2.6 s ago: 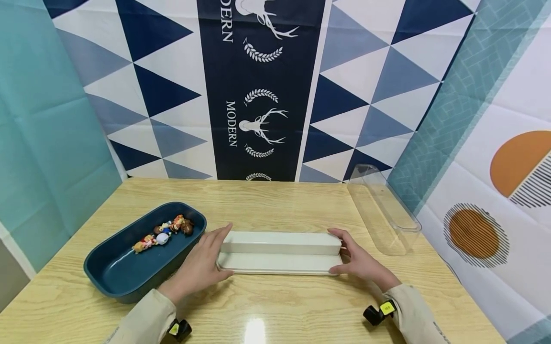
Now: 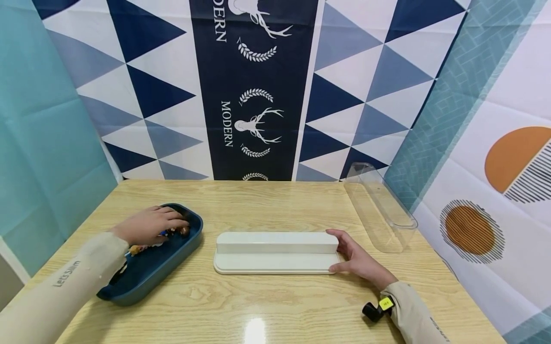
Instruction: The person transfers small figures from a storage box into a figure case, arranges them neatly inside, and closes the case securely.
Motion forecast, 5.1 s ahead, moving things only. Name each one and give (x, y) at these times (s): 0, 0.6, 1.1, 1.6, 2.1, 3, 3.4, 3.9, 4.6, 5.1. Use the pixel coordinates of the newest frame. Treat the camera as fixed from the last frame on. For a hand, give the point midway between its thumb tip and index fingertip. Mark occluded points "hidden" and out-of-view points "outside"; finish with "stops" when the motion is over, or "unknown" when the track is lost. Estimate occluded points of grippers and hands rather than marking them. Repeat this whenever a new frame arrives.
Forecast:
brown toy figure: (183, 230) hidden hidden (182, 230) (182, 217) (185, 212) (204, 213) (235, 225) (271, 236) (298, 251)
left hand: (187, 231) (196, 234) (198, 233) (194, 231) (192, 216) (194, 205) (213, 208) (244, 219) (282, 233) (308, 248)

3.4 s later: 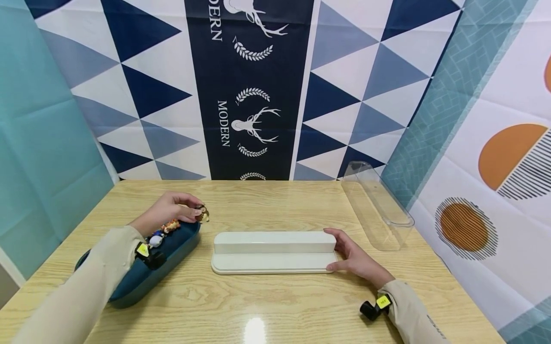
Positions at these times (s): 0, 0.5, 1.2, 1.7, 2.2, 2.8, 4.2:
brown toy figure: (201, 213) (232, 225) (269, 236) (295, 250) (308, 258) (312, 255) (313, 253)
left hand: (210, 208) (241, 219) (279, 232) (305, 247) (321, 256) (324, 254) (324, 251)

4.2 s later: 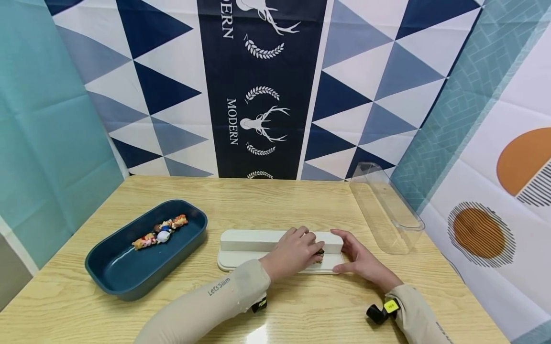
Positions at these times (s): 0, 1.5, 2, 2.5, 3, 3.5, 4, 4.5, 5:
left hand: (331, 252) (294, 238) (275, 235) (248, 227) (219, 205) (203, 206) (191, 217) (185, 226) (184, 226)

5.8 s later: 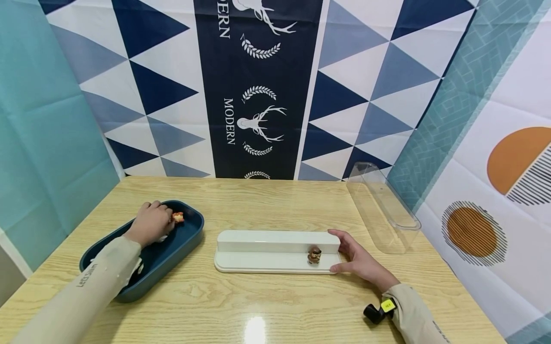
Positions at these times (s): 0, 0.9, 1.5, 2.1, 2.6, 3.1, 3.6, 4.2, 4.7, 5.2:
orange tiger figure: (176, 218) (178, 212) (192, 207) (212, 208) (228, 216) (241, 223) (252, 229) (266, 240) (281, 249) (293, 255)
left hand: (178, 222) (184, 215) (197, 207) (214, 207) (231, 208) (247, 212) (257, 220) (274, 230) (290, 240) (305, 247)

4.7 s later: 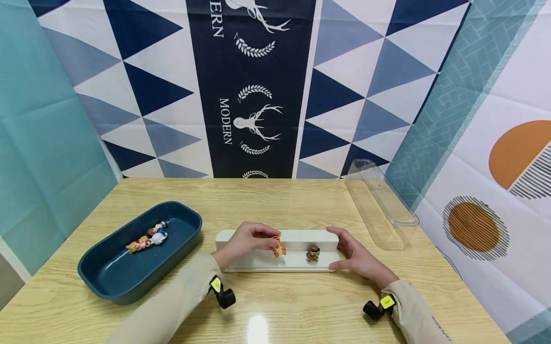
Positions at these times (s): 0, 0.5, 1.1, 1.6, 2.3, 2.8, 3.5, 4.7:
orange tiger figure: (278, 247) (291, 253) stops
left hand: (287, 238) (302, 246) (310, 250) (310, 252) (309, 251) (305, 249) (280, 248) (237, 228)

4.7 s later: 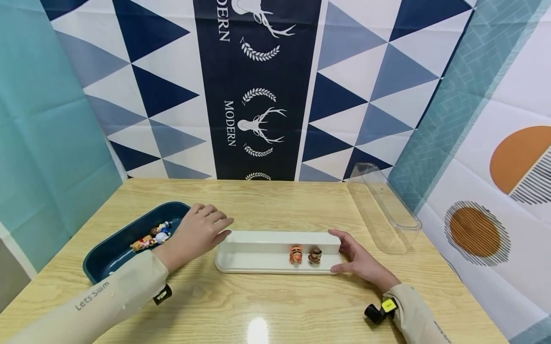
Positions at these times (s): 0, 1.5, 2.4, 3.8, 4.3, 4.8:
white and blue duck figure: (162, 235) (162, 235) hidden (169, 220) (176, 215) (186, 213)
left hand: (240, 228) (189, 217) unknown

